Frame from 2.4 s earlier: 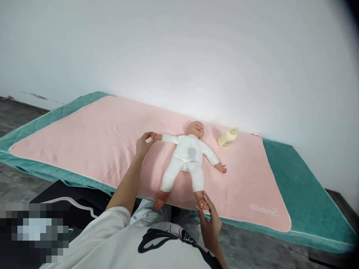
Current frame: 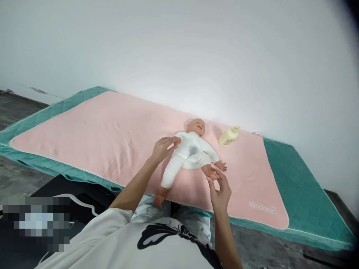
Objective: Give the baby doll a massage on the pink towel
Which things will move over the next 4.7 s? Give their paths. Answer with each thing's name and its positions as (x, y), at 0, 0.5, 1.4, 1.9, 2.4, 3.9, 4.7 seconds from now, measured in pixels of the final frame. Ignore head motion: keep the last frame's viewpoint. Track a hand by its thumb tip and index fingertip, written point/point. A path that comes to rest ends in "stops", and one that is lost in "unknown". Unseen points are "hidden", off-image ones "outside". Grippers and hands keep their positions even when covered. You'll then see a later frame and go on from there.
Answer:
left hand: (178, 145)/(179, 140) (156, 138)/(153, 131) (152, 143)/(150, 137) (178, 144)/(176, 134) (186, 155)/(190, 152) (152, 143)/(152, 140) (153, 142)/(153, 138)
right hand: (210, 178)/(214, 169) (199, 200)/(200, 187) (192, 207)/(192, 197) (203, 187)/(204, 177) (203, 168)/(204, 159) (194, 204)/(191, 194) (195, 205)/(193, 198)

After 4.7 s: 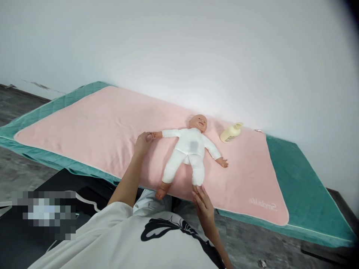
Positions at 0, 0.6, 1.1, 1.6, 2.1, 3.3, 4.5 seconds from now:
left hand: (154, 137)/(154, 134) (183, 141)/(184, 134) (186, 149)/(190, 145) (183, 144)/(186, 139) (159, 134)/(157, 127) (165, 132)/(165, 124) (183, 146)/(186, 145)
right hand: (196, 200)/(194, 193) (206, 179)/(206, 169) (204, 168)/(206, 158) (205, 173)/(207, 162) (200, 192)/(202, 181) (200, 192)/(200, 182) (201, 181)/(202, 172)

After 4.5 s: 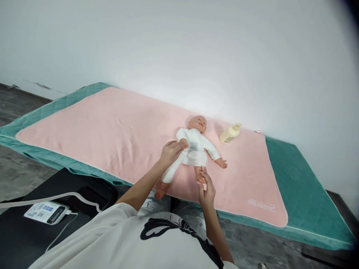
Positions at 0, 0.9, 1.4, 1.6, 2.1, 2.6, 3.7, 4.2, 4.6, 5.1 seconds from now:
left hand: (182, 147)/(185, 145) (156, 142)/(154, 137) (155, 143)/(153, 141) (155, 142)/(154, 139) (174, 139)/(174, 133) (185, 150)/(186, 149) (156, 137)/(153, 132) (154, 141)/(154, 138) (161, 138)/(160, 132) (184, 150)/(188, 149)
right hand: (200, 181)/(201, 172) (191, 200)/(189, 192) (190, 200)/(190, 191) (194, 200)/(193, 191) (200, 184)/(199, 174) (204, 170)/(205, 159) (190, 199)/(187, 192) (186, 200)/(184, 194) (196, 192)/(196, 183) (204, 163)/(205, 154)

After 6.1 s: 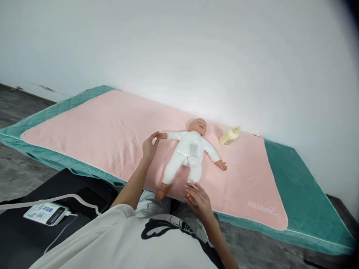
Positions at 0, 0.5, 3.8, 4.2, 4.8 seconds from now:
baby doll with white cloth body: (190, 149) (190, 149) (208, 166) (218, 173) (234, 188)
left hand: (158, 138)/(158, 132) (155, 141)/(153, 136) (200, 168)/(203, 139) unknown

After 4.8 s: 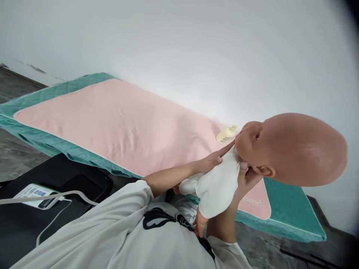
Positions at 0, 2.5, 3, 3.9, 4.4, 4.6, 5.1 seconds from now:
baby doll with white cloth body: (230, 173) hidden (191, 139) stops

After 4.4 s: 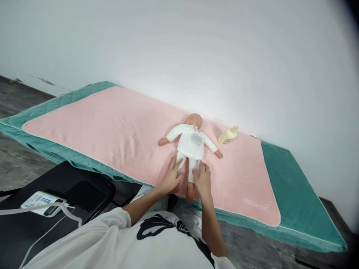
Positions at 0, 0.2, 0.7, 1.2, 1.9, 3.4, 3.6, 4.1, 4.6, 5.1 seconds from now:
left hand: (183, 172)/(183, 160) (182, 165)/(182, 154) (188, 159)/(192, 154) (188, 159)/(190, 154) (189, 155)/(191, 148) (191, 149)/(192, 144) (191, 148)/(194, 143) (191, 147)/(194, 141) (193, 142)/(197, 138) (193, 142)/(196, 139)
right hand: (194, 170)/(200, 161) (198, 166)/(201, 158) (197, 160)/(195, 154) (196, 159)/(193, 154) (194, 155)/(192, 149) (194, 151)/(193, 145) (194, 149)/(194, 142) (194, 148)/(194, 141) (196, 144)/(196, 136) (195, 144)/(196, 135)

